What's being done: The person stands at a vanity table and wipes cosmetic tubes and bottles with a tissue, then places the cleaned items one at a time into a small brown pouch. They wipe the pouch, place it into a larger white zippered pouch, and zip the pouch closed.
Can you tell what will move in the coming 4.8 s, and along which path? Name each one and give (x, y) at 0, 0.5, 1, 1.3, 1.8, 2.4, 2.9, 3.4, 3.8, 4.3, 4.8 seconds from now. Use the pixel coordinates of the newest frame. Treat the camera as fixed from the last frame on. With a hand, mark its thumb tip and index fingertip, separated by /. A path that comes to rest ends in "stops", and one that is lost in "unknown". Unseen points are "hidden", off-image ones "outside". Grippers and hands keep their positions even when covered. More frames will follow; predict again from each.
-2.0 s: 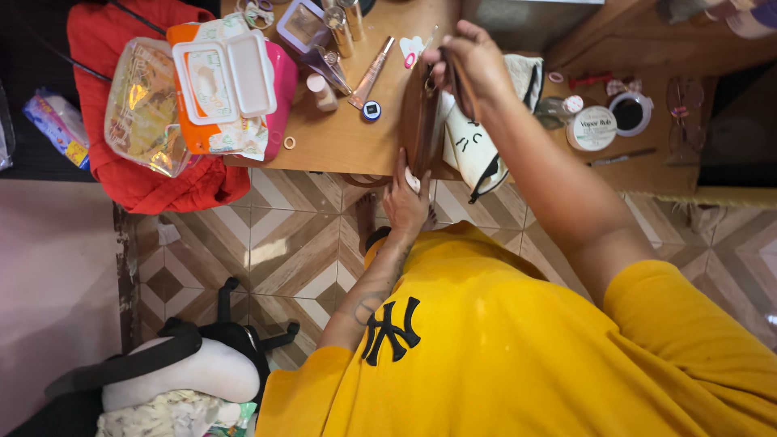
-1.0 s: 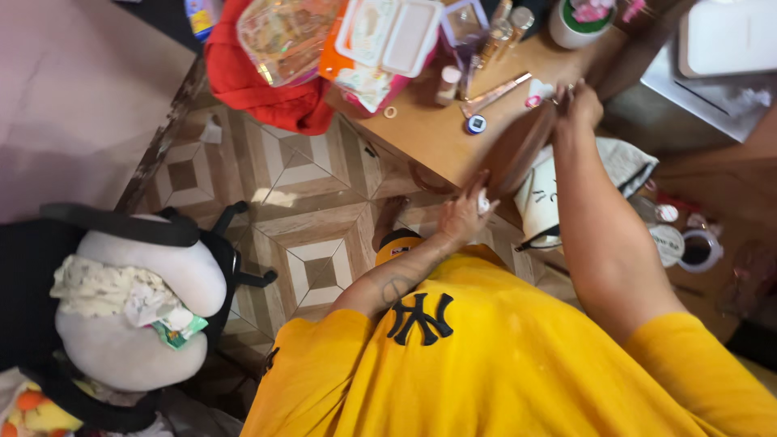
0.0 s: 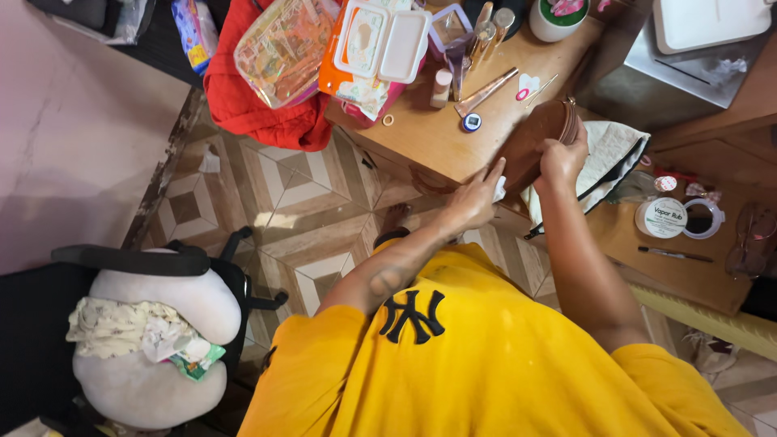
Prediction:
small brown leather pouch: (534, 143) (459, 108) (435, 170) (456, 142) (451, 139) (421, 88) (394, 112) (276, 31) stops
white zippered pouch with cat face: (595, 168) (595, 168) (595, 168) (595, 168) (595, 168) (595, 168) (595, 168) (595, 168) (595, 168) (529, 100) (572, 110)
white wet wipe: (499, 188) (432, 124) (404, 109) (419, 110) (409, 200) (354, 194) (349, 198) (344, 145) (437, 145) (521, 131) (537, 143)
left hand: (493, 203)/(502, 155) (446, 130)/(418, 68) (422, 132)/(398, 66) (434, 134)/(423, 76) (405, 156)/(424, 152) (323, 178)/(354, 151) (320, 183)/(347, 152) (317, 153)/(337, 115) (424, 134)/(443, 105) (516, 149)/(526, 116) (539, 171)/(534, 112)
right hand: (541, 142)/(567, 108) (465, 156)/(493, 46) (449, 175)/(440, 85) (468, 164)/(466, 68) (473, 154)/(489, 80) (430, 93)/(439, 49) (399, 92)/(419, 65) (418, 160)/(419, 124) (634, 125)/(645, 116) (534, 167)/(552, 122) (553, 176)/(579, 133)

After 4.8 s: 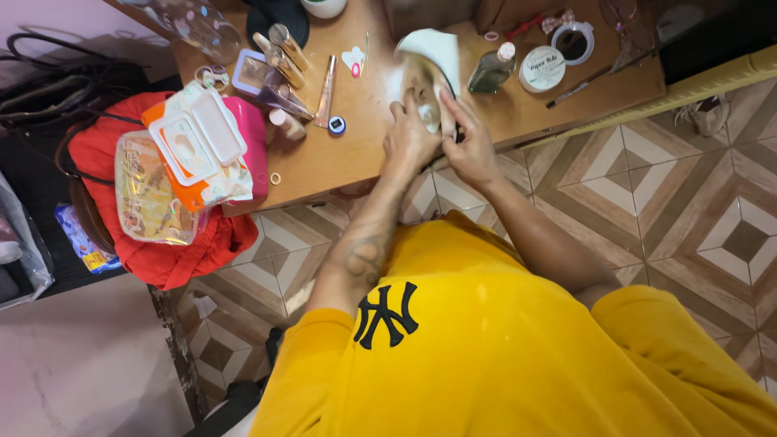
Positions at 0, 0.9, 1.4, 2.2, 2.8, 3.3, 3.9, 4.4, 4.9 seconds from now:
white zippered pouch with cat face: (427, 75) (486, 136) (518, 118) (529, 139) (500, 104) (511, 96) (574, 94) (572, 84) (508, 110)
white wet wipe: (427, 113) (405, 137) (450, 100) hidden hidden hidden hidden hidden (487, 140)
left hand: (444, 134)/(408, 91) (406, 146)/(387, 131) (458, 104)/(462, 91) (500, 140)/(512, 114) (488, 94)/(482, 62) (512, 95)/(503, 64) (532, 142)/(523, 101) (473, 145)/(481, 141) (480, 118)/(485, 104)
right hand: (450, 135)/(445, 89) (517, 116)/(471, 95) (531, 119)/(493, 101) (532, 95)/(531, 60) (501, 101)/(471, 84) (525, 91)/(512, 67) (598, 46)/(575, 23) (638, 11)/(621, 2) (480, 158)/(488, 107)

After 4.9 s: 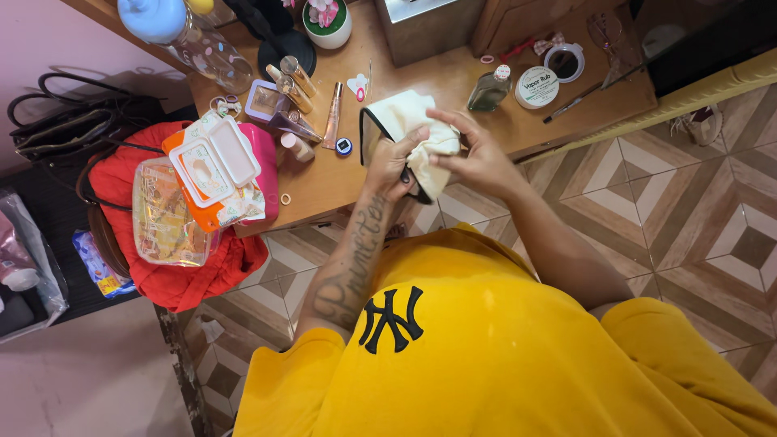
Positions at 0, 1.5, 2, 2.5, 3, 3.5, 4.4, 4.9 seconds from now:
white zippered pouch with cat face: (407, 136) (452, 147) (468, 128) (459, 125) (433, 170) (401, 174) (456, 91) (437, 132)
white wet wipe: (435, 146) (456, 107) (408, 119) (479, 155) (365, 144) (419, 87) (428, 129) (410, 51)
left hand: (423, 127)/(426, 112) (442, 123)/(453, 93) (415, 141)/(402, 117) (477, 169)/(478, 140) (393, 163)/(387, 161) (419, 91)/(410, 111) (462, 173)/(446, 126) (421, 49)/(426, 46)
right hand: (432, 165)/(428, 115) (470, 113)/(475, 109) (516, 84)/(526, 87) (496, 70)/(504, 78) (494, 92)/(489, 78) (436, 171)/(424, 142) (487, 73)/(445, 64) (452, 116)/(424, 88)

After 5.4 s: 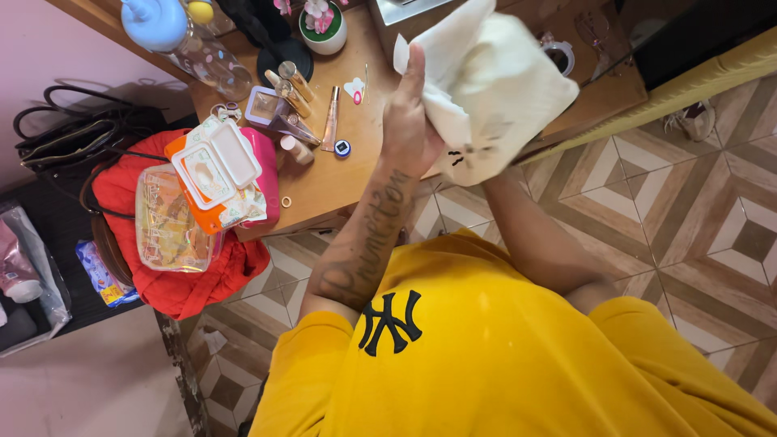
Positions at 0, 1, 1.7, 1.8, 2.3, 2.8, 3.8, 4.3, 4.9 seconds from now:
white zippered pouch with cat face: (504, 97) (466, 94) (457, 105) (453, 103) (462, 138) (448, 104) (426, 83) (449, 77) (474, 86)
white wet wipe: (443, 67) (482, 143) (481, 137) (475, 135) (383, 61) (460, 119) (451, 130) (442, 110) (434, 183)
left hand: (408, 56)/(450, 43) (509, 169)/(498, 103) (501, 151)/(476, 89) (503, 153)/(478, 97) (396, 66)/(407, 37) (485, 135)/(458, 85) (423, 122)/(429, 99) (475, 142)/(474, 87) (444, 180)/(452, 157)
right hand: (477, 96)/(452, 68) (490, 91)/(455, 66) (491, 100)/(460, 80) (491, 103)/(460, 83) (480, 97)/(438, 77) (489, 115)/(454, 73) (465, 72)/(432, 60) (479, 83)/(446, 77) (512, 68)/(487, 52)

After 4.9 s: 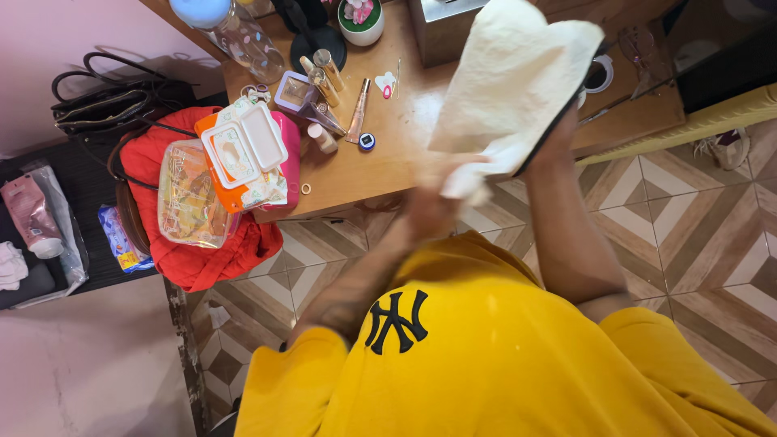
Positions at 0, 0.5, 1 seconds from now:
white zippered pouch with cat face: (512, 87) (457, 120) (479, 129)
white wet wipe: (465, 182) (353, 181) (365, 205)
left hand: (473, 181)/(485, 157) (375, 196)/(363, 173) (460, 144)/(462, 137)
right hand: (556, 72)/(531, 54) (464, 122)/(453, 117) (442, 154)/(439, 134)

